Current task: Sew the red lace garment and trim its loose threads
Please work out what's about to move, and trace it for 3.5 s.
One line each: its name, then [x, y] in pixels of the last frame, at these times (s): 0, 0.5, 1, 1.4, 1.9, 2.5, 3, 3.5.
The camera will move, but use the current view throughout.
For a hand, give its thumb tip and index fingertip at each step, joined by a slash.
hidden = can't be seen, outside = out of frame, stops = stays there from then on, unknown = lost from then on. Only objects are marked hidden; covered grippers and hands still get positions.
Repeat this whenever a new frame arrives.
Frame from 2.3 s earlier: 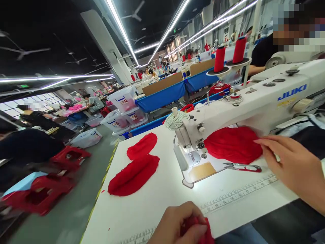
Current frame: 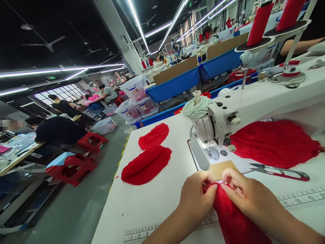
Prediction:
red lace garment: [236, 220] [237, 191] [235, 187] [232, 184] [233, 185] [235, 185] [235, 186] [237, 189]
left hand: [215, 188]/[215, 191] [214, 162]/[208, 160] [212, 164]/[216, 161] [219, 179]/[211, 160] [218, 179]/[211, 159] [220, 176]/[211, 156] stops
right hand: [224, 184]/[226, 188] [222, 157]/[215, 161] [226, 158]/[223, 167] [228, 158]/[223, 166] [227, 157]/[226, 166] [225, 154]/[224, 163] [227, 155]/[224, 163] [222, 156]/[220, 163]

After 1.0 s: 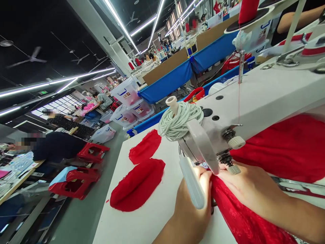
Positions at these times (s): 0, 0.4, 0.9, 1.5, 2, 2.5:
red lace garment: [246, 220] [242, 215] [243, 217] [246, 217] [246, 218] [248, 221]
left hand: [212, 187]/[218, 179] [223, 205]/[211, 176] [222, 203]/[212, 175] stops
right hand: [230, 174]/[227, 186] [233, 174]/[227, 185] [231, 173]/[231, 186] [228, 170]/[227, 181] [230, 169]/[227, 181] [224, 170]/[223, 179]

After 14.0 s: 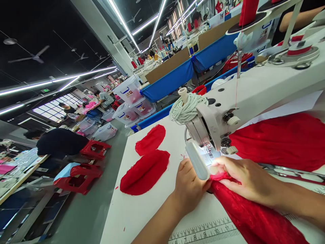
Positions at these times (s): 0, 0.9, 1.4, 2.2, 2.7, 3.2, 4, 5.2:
red lace garment: [251, 216] [249, 213] [248, 208] [242, 200] [240, 195] [241, 195] [245, 198] [246, 196]
right hand: [223, 175]/[219, 174] [219, 177]/[227, 180] unknown

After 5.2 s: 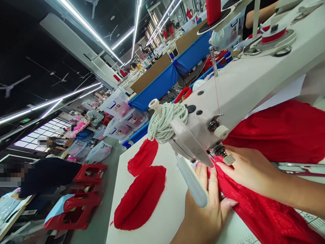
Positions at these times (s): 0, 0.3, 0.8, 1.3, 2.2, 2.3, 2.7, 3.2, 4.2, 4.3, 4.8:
red lace garment: [259, 210] [259, 210] [259, 211] [253, 205] [259, 209] [259, 210] [261, 210] [260, 209] [267, 208] [271, 210] [274, 213]
left hand: [237, 206]/[213, 169] [207, 186]/[209, 165] [205, 178]/[210, 170] [222, 193]/[214, 170] [239, 217]/[217, 172] [239, 220]/[217, 172] [239, 223]/[217, 171] [237, 218]/[214, 170] [202, 169]/[203, 163] [209, 167]/[204, 168] [218, 173]/[207, 168]
right hand: [223, 158]/[217, 159] [224, 161]/[228, 168] [220, 163]/[229, 165] unknown

